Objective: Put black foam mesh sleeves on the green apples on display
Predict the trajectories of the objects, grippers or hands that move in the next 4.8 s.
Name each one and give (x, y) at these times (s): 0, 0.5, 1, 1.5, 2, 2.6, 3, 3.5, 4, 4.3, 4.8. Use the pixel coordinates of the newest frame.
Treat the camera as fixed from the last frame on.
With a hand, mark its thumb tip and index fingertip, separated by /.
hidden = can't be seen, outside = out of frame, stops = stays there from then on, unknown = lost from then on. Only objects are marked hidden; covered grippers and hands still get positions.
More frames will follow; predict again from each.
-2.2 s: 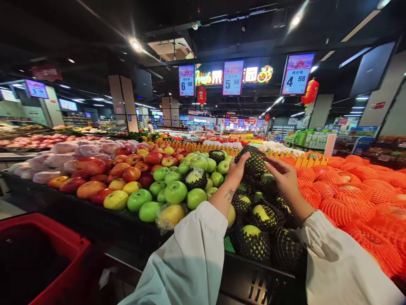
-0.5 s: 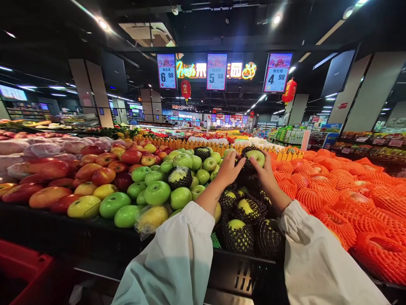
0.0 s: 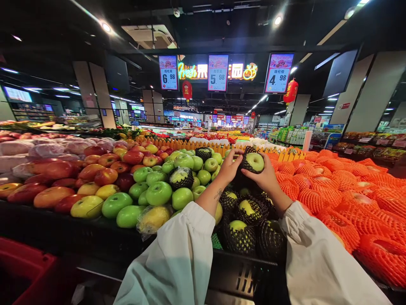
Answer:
green apple: (254, 163) (247, 169) (257, 162) (267, 159) (266, 159) (231, 165) hidden hidden hidden (216, 183) hidden
black foam mesh sleeve: (250, 160) (242, 169) (251, 163) (259, 160) (258, 159) (227, 166) hidden hidden hidden (217, 186) hidden
green apple: hidden hidden hidden (228, 166) (230, 158) (178, 133) (182, 133) (187, 134) (188, 135) (205, 143) (238, 166)
black foam mesh sleeve: hidden hidden (234, 170) (237, 169) (237, 166) (189, 131) (194, 133) (199, 134) (198, 134) (212, 138) (232, 159)
left hand: (241, 156)/(243, 156) (243, 158)/(251, 160) (227, 155)/(233, 158) (238, 181)/(232, 163) (234, 174)/(229, 164) (197, 137)/(178, 139) (202, 139)/(184, 140) (208, 140)/(190, 141) (210, 139)/(189, 137) (215, 144)/(205, 144) (230, 154)/(240, 163)
right hand: (240, 170)/(254, 155) (236, 181)/(247, 152) (244, 167)/(259, 153) (252, 161)/(270, 149) (251, 162)/(271, 149) (226, 176)/(232, 157) (215, 192)/(209, 174) unknown

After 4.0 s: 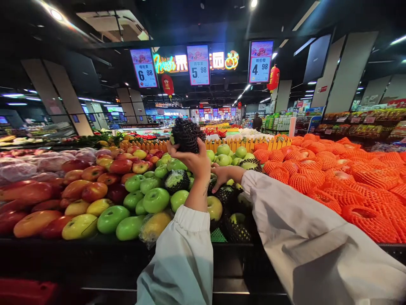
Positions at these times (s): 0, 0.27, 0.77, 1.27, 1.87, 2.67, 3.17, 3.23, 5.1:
green apple: (177, 138) (196, 143) (232, 161) (241, 157) (225, 178) (226, 175) (229, 176) stops
black foam mesh sleeve: (188, 136) (203, 138) (225, 156) (221, 154) (212, 152) (214, 148) (230, 149) (234, 152) (233, 159)
left hand: (200, 139)/(179, 139) (206, 143)/(196, 143) (222, 150)/(232, 158) (220, 154)/(216, 156) (212, 152)/(207, 153) (207, 149)/(207, 148) (230, 148)/(228, 147) (234, 150)/(230, 149) unknown

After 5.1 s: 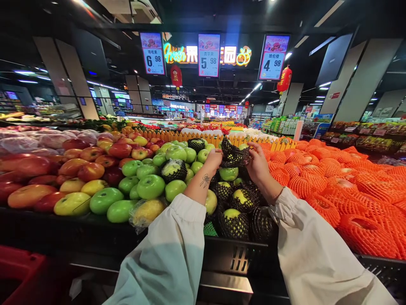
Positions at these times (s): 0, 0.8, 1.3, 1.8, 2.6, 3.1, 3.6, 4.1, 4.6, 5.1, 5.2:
green apple: (228, 172) (229, 172) (230, 163) (233, 155) (240, 160) (242, 160) (232, 152) (235, 154) (249, 150) (252, 149) (253, 150)
black foam mesh sleeve: (234, 154) (231, 168) (230, 161) (233, 154) (241, 159) (243, 160) (234, 153) (235, 154) (246, 151) (249, 149) (250, 150)
right hand: (248, 150)/(244, 145) (244, 175)/(239, 172) (239, 162)/(235, 152) (243, 153)/(241, 146) (254, 144)/(252, 149) (259, 144)/(255, 150) unknown

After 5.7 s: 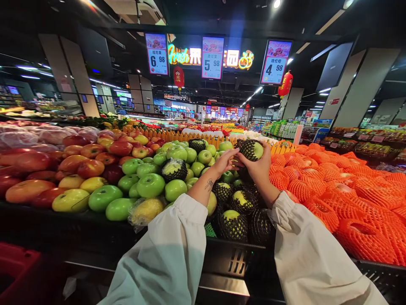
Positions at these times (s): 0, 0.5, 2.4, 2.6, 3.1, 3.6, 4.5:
green apple: (252, 151) (248, 151) (244, 157) (253, 152) (249, 152) (233, 169) (253, 178)
black foam mesh sleeve: (249, 150) (245, 151) (242, 158) (250, 152) (247, 153) (233, 169) (251, 179)
green apple in black mesh sleeve: (236, 163) (236, 165) (228, 170) (228, 174) (228, 175) hidden hidden
left hand: (242, 152)/(240, 154) (242, 170)/(243, 141) (230, 173)/(231, 164) (227, 181)/(226, 174) (229, 183)/(228, 174) unknown
right hand: (240, 153)/(257, 143) (235, 155)/(253, 141) (235, 157)/(243, 148) (243, 150)/(255, 142) (240, 152)/(250, 144) (228, 177)/(229, 163) (249, 189)/(250, 172)

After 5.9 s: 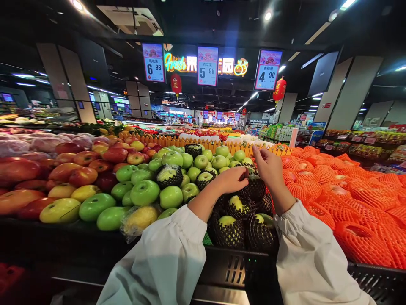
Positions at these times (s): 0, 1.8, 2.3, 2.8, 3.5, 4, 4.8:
black foam mesh sleeve: hidden hidden hidden hidden (226, 178) (234, 163) (250, 154)
right hand: (253, 145)/(256, 162) (238, 156)/(241, 165) (238, 156)/(241, 165) (239, 155)/(240, 164) (238, 174)/(225, 161) (244, 158)/(245, 157) (252, 152)/(270, 133)

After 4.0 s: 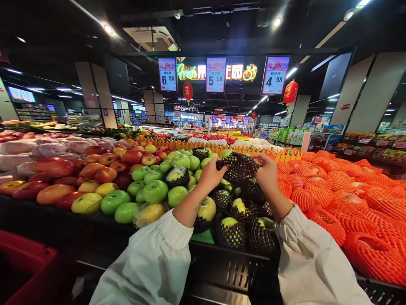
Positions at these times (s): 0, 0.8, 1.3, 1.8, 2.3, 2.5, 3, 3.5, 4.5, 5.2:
black foam mesh sleeve: (238, 167) (253, 158) (252, 159) (254, 159) (245, 155) (233, 168) (232, 176) (232, 177) (231, 178) (232, 173)
green apple: hidden hidden (219, 179) (221, 177) (222, 158) (217, 152) (227, 153) (227, 162) (241, 161) (234, 164)
left hand: (227, 166)/(224, 164) (229, 158)/(229, 164) (231, 187)/(230, 183) (231, 183)/(232, 174) (217, 154)/(220, 155) (215, 148)/(219, 153) (233, 153)/(227, 152) (233, 159)/(230, 165) (227, 149)/(235, 162) (233, 153)/(224, 157)
right hand: (246, 161)/(248, 161) (255, 156)/(273, 138) (253, 157)/(272, 137) (254, 157)/(268, 140) (244, 159)/(263, 134) (237, 168)/(233, 155) (239, 185)/(223, 186) (234, 178)/(230, 173) (238, 161)/(240, 150) (237, 163)/(235, 154)

